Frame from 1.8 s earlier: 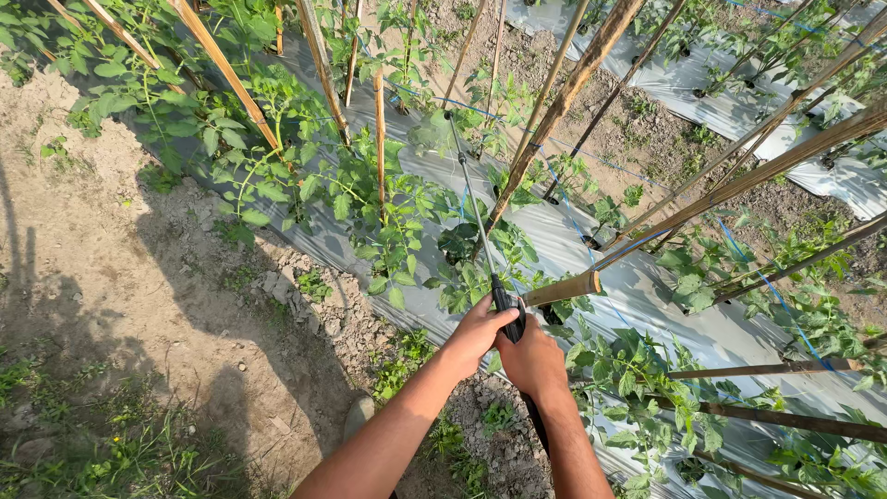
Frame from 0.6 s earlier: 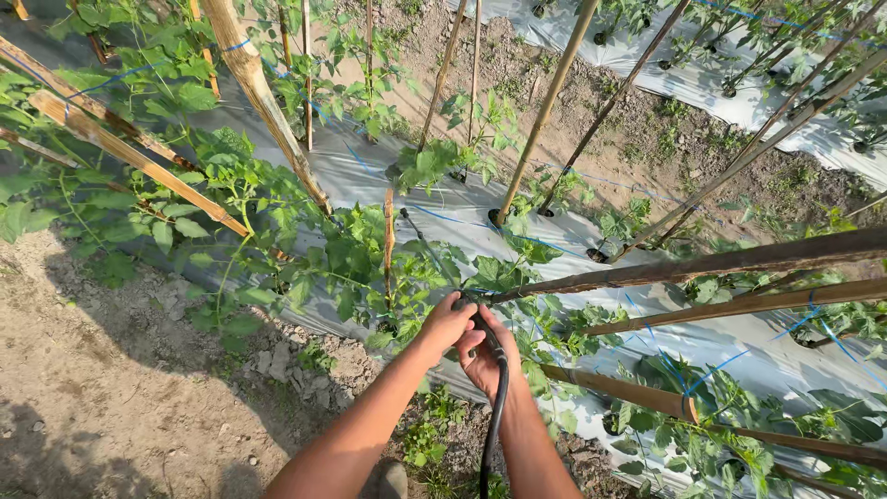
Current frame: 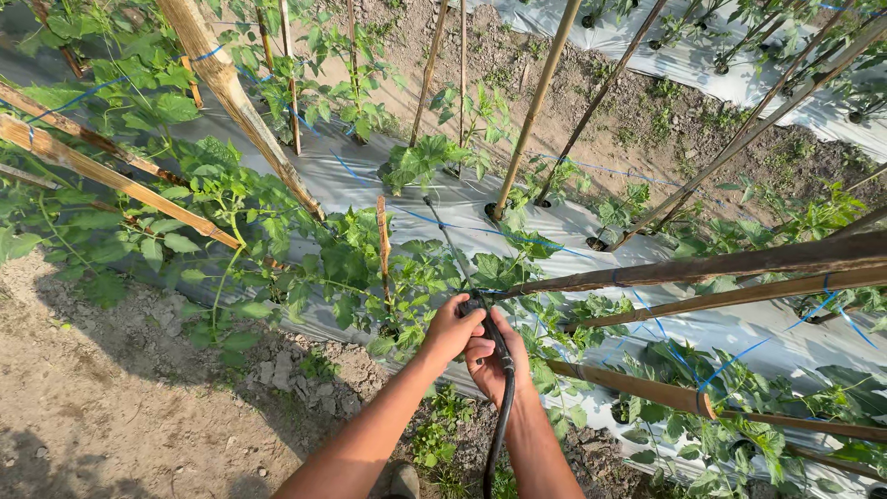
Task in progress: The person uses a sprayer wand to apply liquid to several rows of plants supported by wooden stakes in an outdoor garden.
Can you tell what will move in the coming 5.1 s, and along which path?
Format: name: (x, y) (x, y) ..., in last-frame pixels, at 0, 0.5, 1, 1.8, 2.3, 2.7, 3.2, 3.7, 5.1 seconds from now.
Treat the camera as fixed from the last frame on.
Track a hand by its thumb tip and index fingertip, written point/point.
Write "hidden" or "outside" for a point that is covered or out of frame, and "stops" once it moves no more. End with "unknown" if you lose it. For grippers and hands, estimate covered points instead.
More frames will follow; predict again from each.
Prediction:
metal sprayer wand with black handle: (462, 272) (485, 281) (491, 340) (543, 438) (540, 471) outside (522, 498) outside (568, 491)
left hand: (482, 311)/(470, 296) (498, 320)/(480, 311) (512, 362)/(500, 359) (603, 489)/(586, 488) outside outside outside outside outside
right hand: (495, 309)/(480, 316) (519, 338)/(497, 353) (510, 421)/(503, 432) outside outside outside outside outside outside

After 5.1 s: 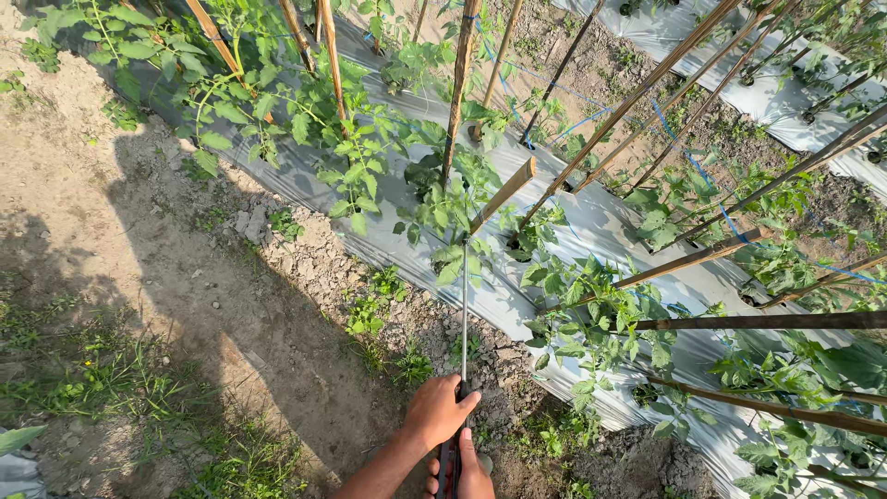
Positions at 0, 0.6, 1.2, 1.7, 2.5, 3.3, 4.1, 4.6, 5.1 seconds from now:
metal sprayer wand with black handle: (464, 340) (457, 333) (481, 327) (469, 304) (458, 315) (484, 337) (476, 342) (483, 366) (557, 394)
left hand: (479, 395)/(457, 401) (478, 407)/(453, 399) (502, 412)/(478, 413) (482, 343)/(460, 350) (466, 359)/(465, 365) (508, 399)/(494, 401) (494, 393)/(483, 379) (551, 459)/(536, 462) outside
right hand: (467, 431)/(440, 444) (473, 448)/(443, 451) (487, 453)/(459, 460) (472, 375)/(442, 402) (440, 419)/(429, 433) (482, 459)/(473, 460) (481, 458)/(472, 467) outside/(535, 495) outside

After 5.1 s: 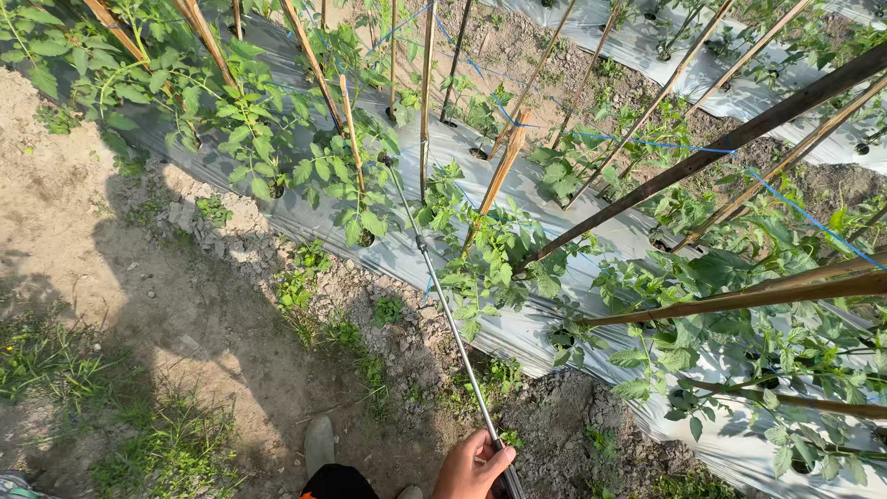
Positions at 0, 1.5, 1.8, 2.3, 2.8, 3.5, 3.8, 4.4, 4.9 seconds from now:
metal sprayer wand with black handle: (457, 337) (441, 197) (433, 184) (429, 168) (424, 168) (399, 177) (398, 173) (407, 168) (408, 170)
left hand: (509, 452)/(500, 456) (458, 275)/(457, 259) (451, 248)/(443, 231) (422, 225)/(430, 221) (411, 219)/(419, 216) (406, 218)/(399, 207) (394, 217)/(388, 198) (401, 220)/(396, 198) (398, 223)/(393, 201)
right hand: (492, 483)/(496, 469) (442, 326)/(480, 312) (428, 269)/(455, 270) (412, 242)/(444, 243) (406, 241)/(435, 240) (403, 210)/(396, 224) (410, 200)/(396, 210) (418, 200)/(389, 201) (419, 205)/(388, 201)

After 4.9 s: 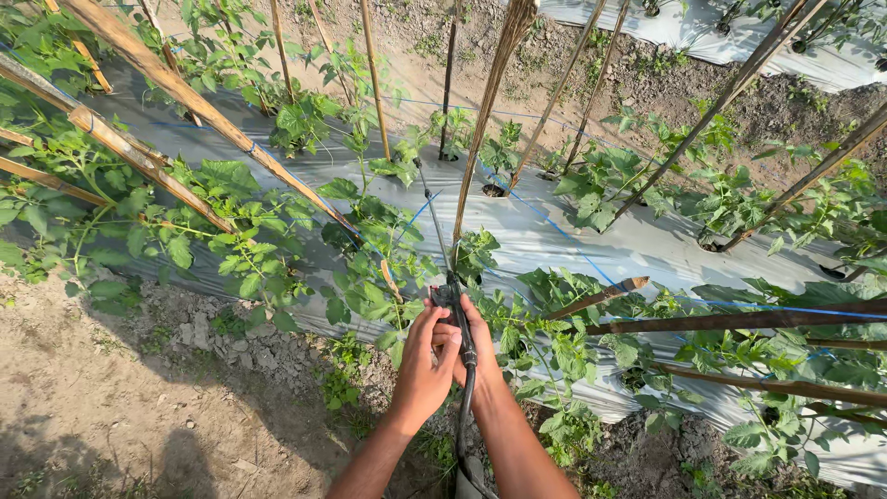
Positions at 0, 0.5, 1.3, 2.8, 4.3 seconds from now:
metal sprayer wand with black handle: (445, 261) (439, 267) (438, 217) (485, 363) (546, 463)
left hand: (455, 338)/(439, 308) (451, 380)/(422, 347) (424, 421)/(395, 396) (517, 412)/(503, 380) (567, 494)/(539, 470)
right hand: (465, 294)/(429, 301) (448, 297)/(426, 305) (433, 276)/(451, 292) outside outside

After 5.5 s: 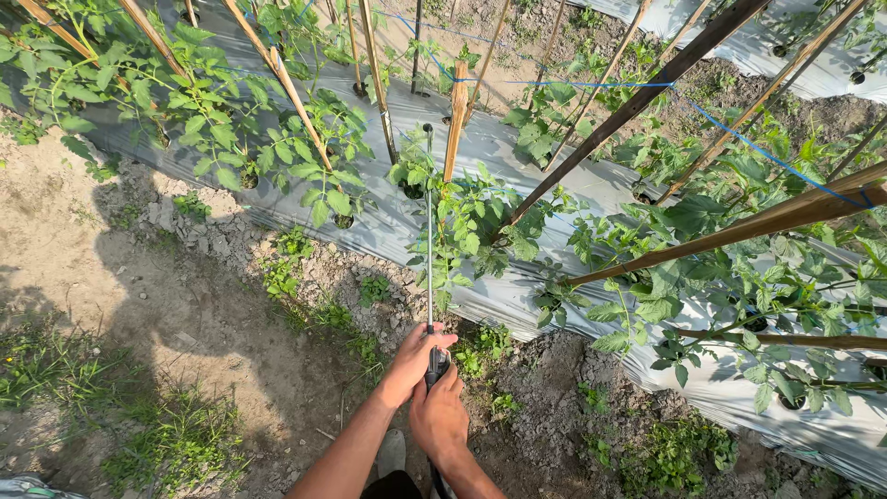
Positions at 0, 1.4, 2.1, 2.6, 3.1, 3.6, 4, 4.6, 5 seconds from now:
metal sprayer wand with black handle: (430, 270) (439, 199) (441, 174) (440, 167) (444, 182) (429, 195) (421, 184) (415, 175) (418, 187)
left hand: (440, 338)/(443, 328) (413, 261)/(417, 251) (400, 270)/(402, 266) (410, 265)/(410, 263) (411, 265)/(416, 265) (411, 258)/(404, 253) (406, 255)/(409, 241) (401, 250)/(399, 237) (400, 252)/(395, 238)
right hand: (419, 382)/(453, 367) (385, 261)/(402, 262) (390, 262)/(433, 256) (386, 274)/(433, 257) (385, 264)/(432, 256) (407, 253)/(393, 260) (418, 235)/(393, 225) (413, 238)/(391, 238) (400, 242)/(384, 245)

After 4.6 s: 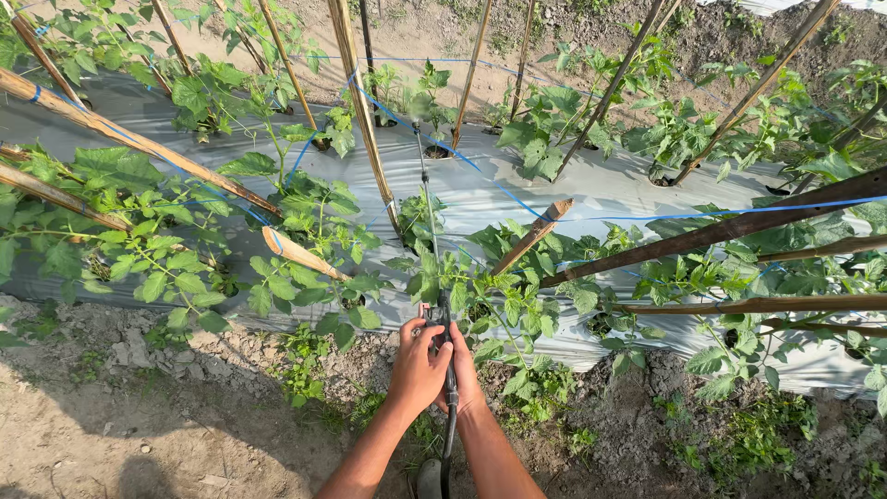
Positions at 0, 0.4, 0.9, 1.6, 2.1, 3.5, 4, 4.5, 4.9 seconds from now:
metal sprayer wand with black handle: (435, 249) (442, 261) (434, 293) (497, 392) (515, 457) (737, 443) (759, 454) (725, 431) (680, 456)
left hand: (449, 347)/(440, 328) (447, 348)/(433, 328) (456, 356)/(429, 339) (544, 463)/(516, 440) outside outside outside outside/(755, 472) outside/(714, 489)
right hand: (455, 324)/(431, 333) (442, 333)/(425, 341) (455, 388)/(446, 398) outside outside outside outside outside outside

